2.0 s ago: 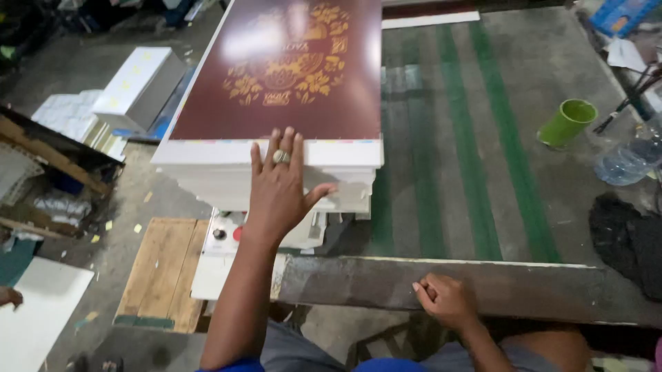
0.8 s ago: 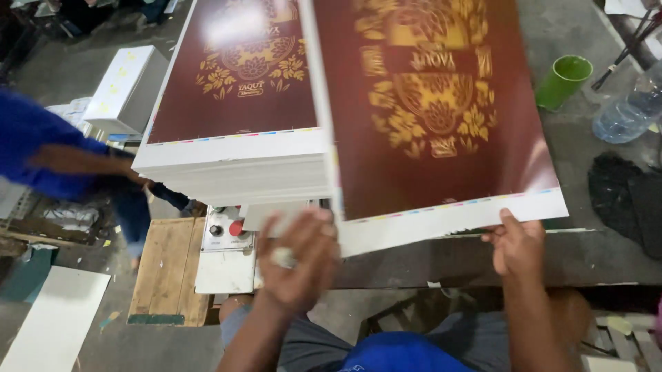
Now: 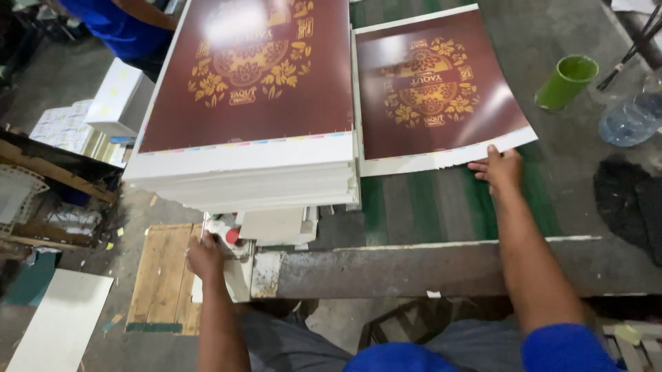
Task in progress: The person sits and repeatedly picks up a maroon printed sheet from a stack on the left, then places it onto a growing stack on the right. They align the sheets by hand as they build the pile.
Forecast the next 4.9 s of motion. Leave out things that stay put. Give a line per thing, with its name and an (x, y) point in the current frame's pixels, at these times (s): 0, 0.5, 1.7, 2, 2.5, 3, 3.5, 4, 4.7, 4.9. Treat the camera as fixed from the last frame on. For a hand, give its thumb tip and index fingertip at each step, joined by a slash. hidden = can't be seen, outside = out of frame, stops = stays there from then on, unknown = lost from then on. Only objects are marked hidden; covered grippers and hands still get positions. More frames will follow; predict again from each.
maroon printed sheet: (429, 83) (419, 42) (403, 56) stops
right hand: (491, 146)/(487, 146) (479, 100)/(474, 105) (451, 247)/(454, 233) (445, 248)/(449, 235) (442, 248)/(447, 235) (442, 247)/(447, 234) (441, 249)/(445, 238) stops

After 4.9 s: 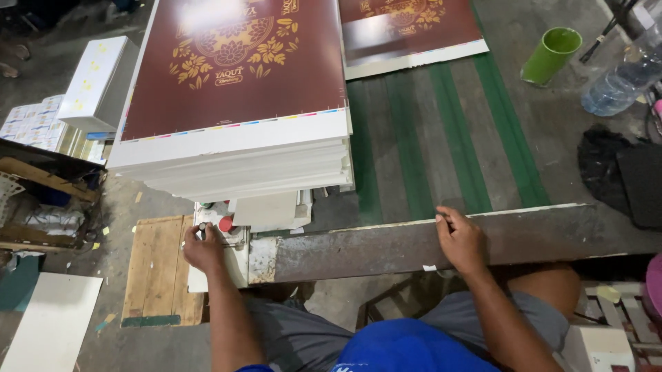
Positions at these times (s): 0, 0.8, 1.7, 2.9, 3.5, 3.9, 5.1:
maroon printed sheet: (236, 21) (236, 27) (391, 49) (419, 81) (425, 66) stops
maroon printed sheet: hidden hidden (240, 30) (240, 30) (252, 33) (250, 34) (340, 60)
black control knob: (202, 232) hidden (211, 221) stops
left hand: (209, 224)/(198, 227) (246, 154)/(237, 140) (337, 204)/(331, 186) (263, 149)/(251, 133) (237, 136)/(239, 134) (219, 131)/(224, 127) (312, 208)/(290, 179)
right hand: (439, 216)/(440, 207) (434, 220)/(430, 210) (474, 193)/(475, 186) (474, 150)/(472, 148) (460, 201)/(458, 192) (436, 203)/(430, 192) (460, 173)/(457, 158)

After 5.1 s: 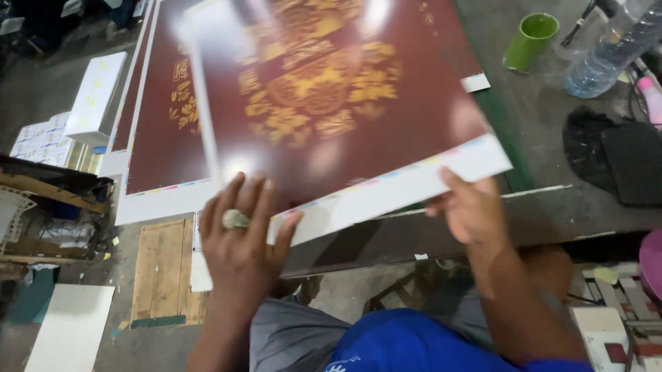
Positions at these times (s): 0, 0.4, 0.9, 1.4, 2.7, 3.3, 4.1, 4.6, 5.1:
maroon printed sheet: (308, 64) (432, 85) (440, 135) (428, 162) (415, 138) (404, 107) (400, 76) stops
maroon printed sheet: (176, 88) (234, 60) (183, 99) (183, 99) (183, 99) (195, 73) (227, 44) (286, 59) (399, 90)
black control knob: (202, 228) (202, 228) (203, 237) (204, 242) (198, 230) hidden hidden hidden (185, 226)
left hand: (295, 211)/(270, 184) (259, 189)/(256, 166) (205, 167)/(171, 144) (202, 238)/(202, 241) (205, 222)/(194, 224) (216, 177)/(167, 160) (239, 182)/(220, 145) (271, 222)/(277, 190) (146, 240)/(131, 223)
right hand: (446, 169)/(444, 154) (535, 219)/(536, 213) (540, 254)/(541, 246) (544, 267)/(543, 263) (523, 230)/(518, 225) (497, 178)/(493, 175) (479, 208)/(473, 199) (409, 186)/(396, 173) (499, 219)/(501, 206)

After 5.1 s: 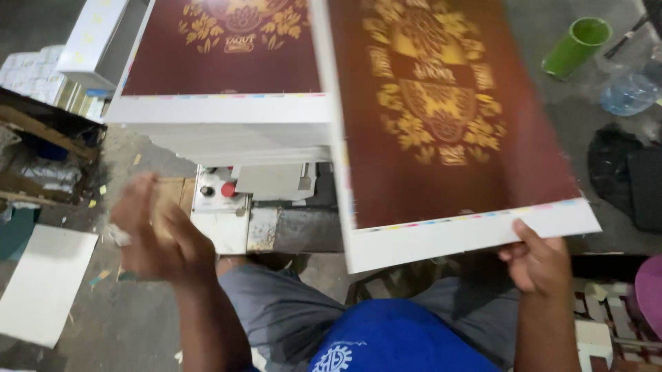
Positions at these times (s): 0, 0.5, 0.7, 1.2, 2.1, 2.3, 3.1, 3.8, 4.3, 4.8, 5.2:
maroon printed sheet: (437, 74) (481, 132) (473, 143) (463, 149) (443, 90) (441, 77) (489, 22) (489, 22) (489, 22) hidden hidden
maroon printed sheet: (240, 16) (240, 16) (240, 16) (240, 16) (240, 16) (240, 16) (326, 32) (459, 90) (461, 139) (447, 104) (444, 82)
maroon printed sheet: hidden hidden hidden hidden hidden hidden (166, 18) (166, 18) (251, 12) (245, 12) (251, 5)
left hand: (167, 201)/(152, 180) (208, 181)/(198, 185) (210, 180)/(195, 186) (208, 180)/(198, 182) (242, 130)/(197, 102) (289, 135)/(245, 84) (387, 210)/(389, 178) (297, 139)/(264, 84) (262, 107)/(260, 98) (254, 107)/(254, 99) (247, 101)/(246, 93)
right hand: (519, 223)/(522, 211) (547, 268)/(551, 264) (544, 274)/(550, 268) (540, 271)/(543, 268) (509, 177)/(504, 174) (507, 155)/(498, 153) (432, 200)/(423, 180) (544, 244)/(543, 239) (543, 269)/(547, 267) (511, 207)/(511, 198) (510, 201)/(509, 195)

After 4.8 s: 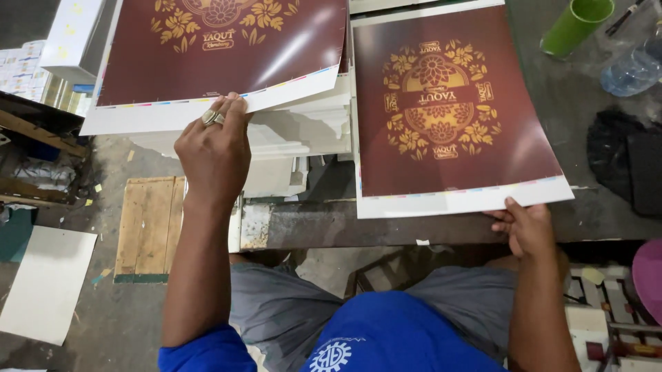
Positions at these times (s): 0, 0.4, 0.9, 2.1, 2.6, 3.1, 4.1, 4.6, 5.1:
maroon printed sheet: (439, 99) (435, 77) (435, 77) hidden hidden hidden hidden hidden hidden
maroon printed sheet: (222, 12) (228, 5) (309, 24) (463, 143) (449, 133) (430, 90) (462, 13) stops
maroon printed sheet: hidden hidden (225, 55) (225, 55) (225, 55) (225, 55) (286, 34) (422, 88) (457, 131)
maroon printed sheet: hidden hidden hidden hidden hidden hidden (112, 39) (112, 39) (225, 24)
left hand: (241, 110)/(240, 102) (232, 105)/(231, 96) (371, 207)/(381, 178) (207, 180)/(192, 185) (199, 180)/(176, 186) (257, 126)/(200, 78) (386, 237)/(374, 197) (261, 129)/(235, 93) (230, 109)/(231, 102)
right hand: (508, 199)/(508, 190) (507, 193)/(505, 186) (426, 194)/(415, 172) (545, 269)/(549, 263) (536, 251)/(533, 244) (508, 178)/(506, 169) (427, 182)/(415, 174) (533, 231)/(532, 218) (542, 262)/(543, 259)

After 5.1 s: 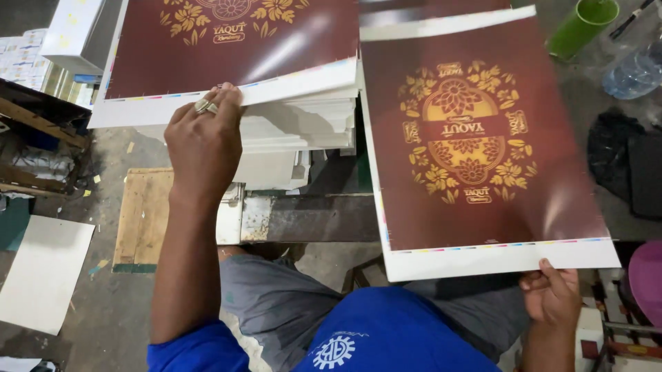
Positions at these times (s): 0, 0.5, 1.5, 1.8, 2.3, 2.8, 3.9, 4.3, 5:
maroon printed sheet: (462, 128) (444, 112) (489, 30) (489, 30) (489, 30) (489, 30) hidden hidden hidden
maroon printed sheet: (233, 12) (229, 22) (306, 24) (337, 28) (459, 100) (452, 137) (452, 47) (434, 17) (516, 25)
maroon printed sheet: hidden hidden (145, 34) (145, 34) (145, 34) (234, 19) (267, 21) (200, 31) (339, 24)
left hand: (235, 101)/(236, 94) (239, 110)/(237, 99) (368, 201)/(376, 173) (382, 231)/(373, 192) (280, 128)/(252, 83) (257, 114)/(253, 103) (314, 153)/(310, 135) (286, 169)/(282, 150) (410, 236)/(404, 187)
right hand: (543, 260)/(544, 257) (511, 222)/(520, 206) (452, 194)/(436, 166) (471, 186)/(467, 171) (541, 244)/(541, 245) (527, 259)/(529, 250) (470, 155)/(491, 132) (454, 111)/(467, 93) (480, 178)/(476, 163)

